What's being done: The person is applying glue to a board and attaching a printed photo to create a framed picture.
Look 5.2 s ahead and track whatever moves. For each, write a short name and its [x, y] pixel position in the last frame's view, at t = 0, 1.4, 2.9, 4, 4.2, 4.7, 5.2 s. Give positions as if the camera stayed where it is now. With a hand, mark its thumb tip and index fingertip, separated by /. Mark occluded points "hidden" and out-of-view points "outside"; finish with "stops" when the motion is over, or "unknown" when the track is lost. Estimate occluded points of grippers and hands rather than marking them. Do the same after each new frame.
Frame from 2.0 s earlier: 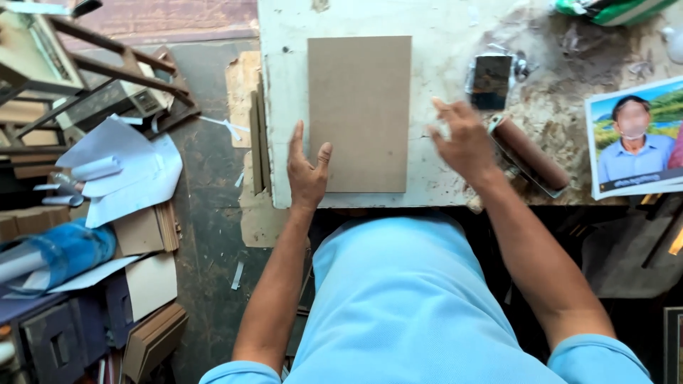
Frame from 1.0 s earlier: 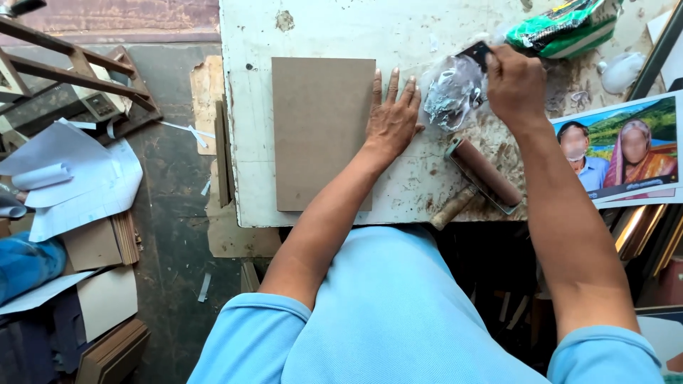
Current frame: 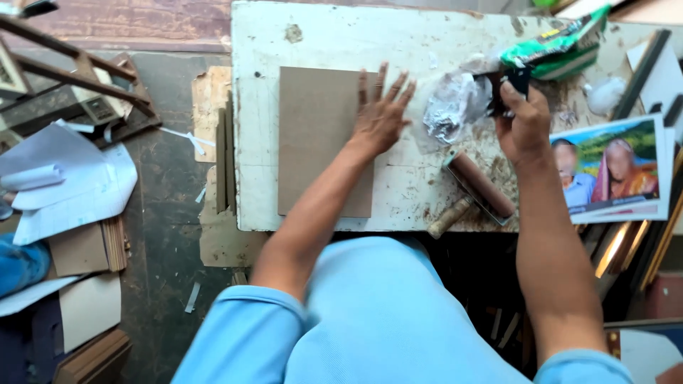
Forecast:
brown rectangular board: [326, 141] [326, 141] [326, 141] [326, 141] [326, 141] [309, 137] [301, 115]
black glue scraper card: [506, 92] [451, 116] [528, 150] [568, 186] [542, 180] [360, 183] [350, 175]
clear plastic sheet with white glue: [452, 105] [452, 105] [456, 96] [436, 55] stops
left hand: [405, 123]/[407, 81] [420, 142]/[423, 97] [424, 120]/[433, 60] [427, 30]/[423, 13] [396, 16]/outside [260, 186]/[257, 173] [266, 194]/[262, 174]
right hand: [499, 87]/[494, 83] [457, 117]/[458, 114] [540, 153]/[540, 146] [583, 191]/[577, 177] [559, 184]/[550, 168] [373, 174]/[366, 172] [361, 169]/[358, 165]

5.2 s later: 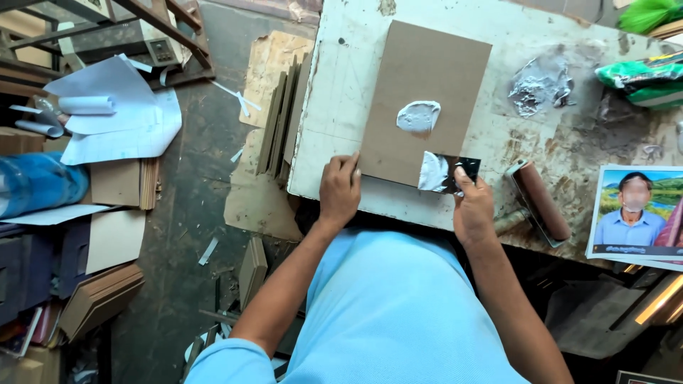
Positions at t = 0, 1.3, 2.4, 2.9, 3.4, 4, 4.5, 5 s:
brown rectangular board: [425, 106] [366, 97] [378, 105] [392, 98] [381, 91] [372, 77] [381, 88] [382, 95]
black glue scraper card: [449, 174] [373, 89] [367, 65] [335, 163] [340, 164] [346, 164] [389, 134] [428, 106]
left hand: [358, 171]/[358, 151] [316, 145]/[347, 131] [333, 146]/[362, 134] [334, 146]/[361, 150] [327, 144]/[361, 134] [324, 140]/[355, 129] [324, 141]/[355, 130] [326, 145]/[361, 135]
right hand: [462, 171]/[458, 166] [372, 98]/[373, 92] [368, 84]/[360, 76] [366, 125]/[351, 117] [393, 126]/[380, 124] [360, 156]/[351, 152] [399, 149]/[394, 143] [431, 117]/[423, 111]

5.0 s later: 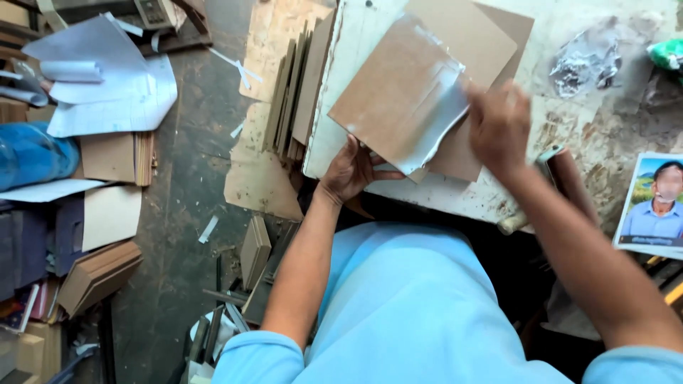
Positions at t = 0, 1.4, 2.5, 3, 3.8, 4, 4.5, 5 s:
brown rectangular board: [424, 80] [424, 78] [413, 116] [429, 93] [421, 77] [425, 72] [418, 83] [424, 84]
black glue scraper card: [467, 91] [452, 98] [475, 190] [407, 155] [375, 69] [331, 168] [401, 49] [411, 88]
left hand: [349, 131]/[386, 120] [352, 131]/[387, 125] [376, 139]/[404, 132] [357, 150]/[388, 139] [345, 135]/[381, 119] [352, 148]/[385, 131] [349, 135]/[389, 124] [345, 133]/[385, 121]
right hand: [469, 104]/[461, 96] [452, 128]/[446, 115] [493, 179]/[475, 170] [426, 147]/[410, 144] [387, 102]/[367, 89] [354, 148]/[333, 134] [407, 78]/[396, 70] [419, 98]/[409, 85]

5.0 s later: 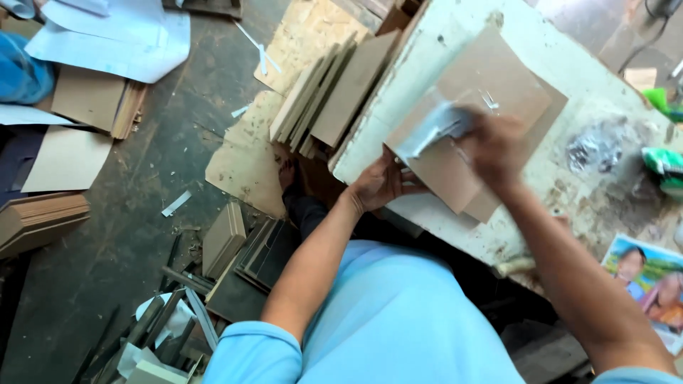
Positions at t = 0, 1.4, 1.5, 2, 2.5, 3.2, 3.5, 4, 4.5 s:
black glue scraper card: [460, 121] [463, 172] [504, 128] [492, 166] [490, 218] [387, 166] [544, 77] hidden hidden
left hand: [384, 143]/[421, 143] [384, 147]/[415, 147] [388, 153]/[419, 150] [395, 152]/[420, 144] [391, 145]/[418, 143] [377, 149]/[413, 155] [374, 142]/[417, 142] [372, 141]/[416, 146] [372, 139]/[409, 142]
right hand: [464, 131]/[459, 117] [472, 182]/[466, 173] [509, 148]/[503, 141] [493, 186]/[493, 169] [493, 207]/[491, 192] [413, 162]/[403, 147] [546, 77]/[545, 73] [484, 129]/[479, 121] [457, 160]/[446, 151]

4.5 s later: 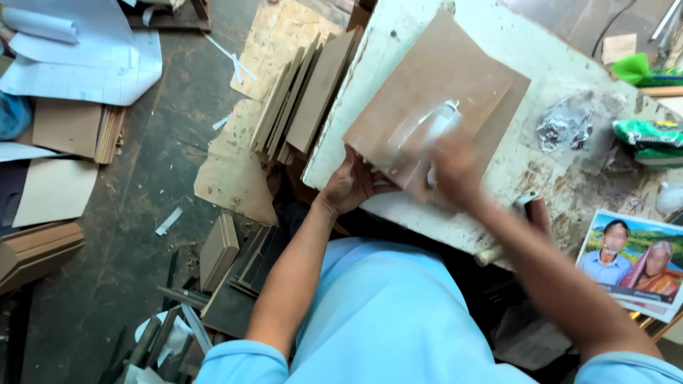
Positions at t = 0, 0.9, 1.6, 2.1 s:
black glue scraper card: hidden [384, 186] [499, 77] [496, 85]
right hand: [432, 154]/[421, 146] [419, 193]/[399, 184] [498, 89]/[498, 71] [502, 107]/[498, 101]

